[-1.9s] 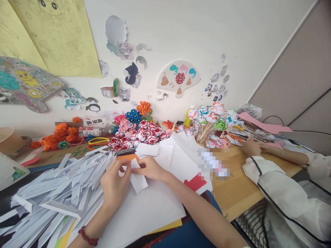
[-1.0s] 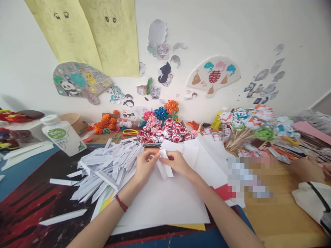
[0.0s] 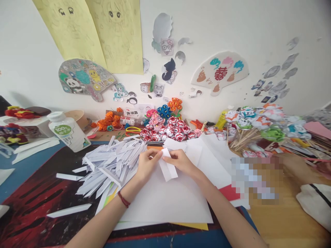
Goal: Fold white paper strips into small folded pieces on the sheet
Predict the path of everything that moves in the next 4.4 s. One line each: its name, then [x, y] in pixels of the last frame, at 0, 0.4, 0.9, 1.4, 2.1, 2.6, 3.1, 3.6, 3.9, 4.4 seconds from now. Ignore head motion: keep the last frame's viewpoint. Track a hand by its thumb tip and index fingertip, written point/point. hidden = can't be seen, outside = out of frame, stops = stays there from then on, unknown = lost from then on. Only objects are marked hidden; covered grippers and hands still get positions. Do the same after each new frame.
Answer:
small white folded paper: [168, 165] [170, 165] [170, 163] [172, 166] [171, 147] [167, 145] [167, 146] [163, 146] [164, 144] [166, 143]
left hand: [163, 152]/[163, 155] [162, 151]/[163, 153] [163, 152]/[164, 156] [165, 154]/[164, 155] [165, 154]/[162, 157] [164, 154]/[162, 159] [163, 158]/[162, 148] [161, 157]/[164, 158] [163, 154]/[162, 152] [163, 152]/[161, 158]
right hand: [163, 158]/[163, 161] [164, 157]/[166, 162] [165, 156]/[164, 159] [165, 158]/[167, 162] [167, 151]/[169, 155] [167, 153]/[167, 156] [169, 151]/[171, 158] [168, 152]/[169, 159] [167, 153]/[166, 157] [165, 155]/[163, 155]

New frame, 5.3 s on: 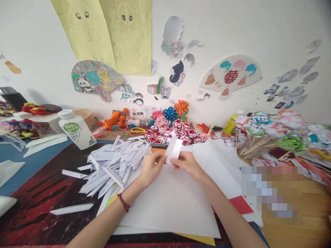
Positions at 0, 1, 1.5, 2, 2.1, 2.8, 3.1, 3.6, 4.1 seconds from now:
small white folded paper: [173, 149] [175, 148] [175, 152] [170, 168] [169, 168] [170, 165] [171, 166] [171, 167] [173, 168]
left hand: [167, 155]/[166, 163] [170, 158]/[168, 165] [170, 159]/[169, 168] [164, 156]/[163, 160] [163, 156]/[162, 159] [165, 154]/[166, 156] [167, 153]/[167, 153] [169, 156]/[166, 158] [168, 155]/[166, 158]
right hand: [171, 159]/[170, 160] [173, 158]/[173, 160] [173, 156]/[172, 158] [168, 164]/[164, 165] [167, 163]/[164, 164] [167, 161]/[169, 165] [169, 160]/[168, 163] [168, 162]/[169, 166] [169, 161]/[170, 166]

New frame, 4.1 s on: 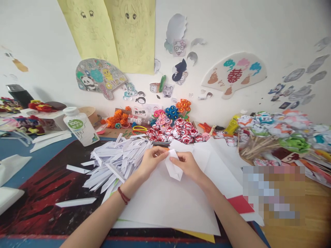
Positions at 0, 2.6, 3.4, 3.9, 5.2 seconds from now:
small white folded paper: [174, 165] [173, 153] [176, 148] [176, 146] [170, 150]
left hand: [169, 153]/[168, 155] [172, 191]/[184, 180] [167, 152]/[166, 159] [168, 160]/[169, 148] [169, 160]/[171, 163]
right hand: [170, 158]/[171, 164] [172, 155]/[175, 163] [171, 154]/[170, 160] [174, 152]/[179, 162] [172, 155]/[174, 164]

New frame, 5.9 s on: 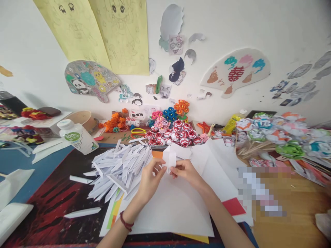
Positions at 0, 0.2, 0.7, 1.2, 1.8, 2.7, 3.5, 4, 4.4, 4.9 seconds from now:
small white folded paper: [170, 160] [169, 160] [169, 160] [168, 161] [169, 160] [171, 161] [172, 159] [174, 163] [168, 171] [168, 171]
left hand: [165, 167]/[165, 164] [165, 167]/[164, 164] [165, 168]/[165, 164] [165, 166]/[160, 160] [167, 169]/[165, 176] [167, 168]/[166, 174] [171, 173]/[168, 179] [164, 167]/[163, 172] [160, 168]/[160, 170] [161, 171]/[164, 168]
right hand: [170, 170]/[170, 173] [170, 169]/[171, 173] [169, 170]/[171, 174] [169, 169]/[168, 170] [169, 172]/[168, 171] [171, 170]/[170, 170] [171, 169]/[172, 170] [171, 169]/[170, 170] [172, 167]/[174, 168] [175, 169]/[173, 167]

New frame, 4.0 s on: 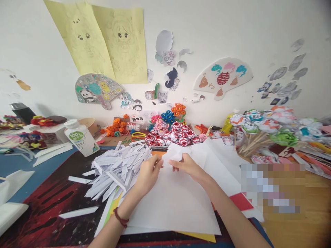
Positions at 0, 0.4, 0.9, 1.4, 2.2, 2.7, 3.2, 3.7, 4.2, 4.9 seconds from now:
small white folded paper: [172, 156] [168, 167] [167, 168] [169, 169] [170, 169] stops
left hand: [163, 161]/[162, 166] [160, 165]/[159, 166] [161, 169]/[163, 165] [162, 169]/[165, 166] [163, 167]/[167, 165] [163, 167]/[167, 168] [164, 171]/[166, 171] [166, 173]/[165, 173] [166, 173]/[164, 174] [165, 173]/[167, 172]
right hand: [170, 161]/[169, 164] [171, 163]/[174, 165] [175, 167]/[173, 165] [176, 167]/[173, 164] [175, 165]/[173, 162] [177, 165]/[174, 167] [177, 166]/[174, 167] [177, 168]/[177, 170] [177, 169]/[178, 172] [183, 171]/[176, 171]

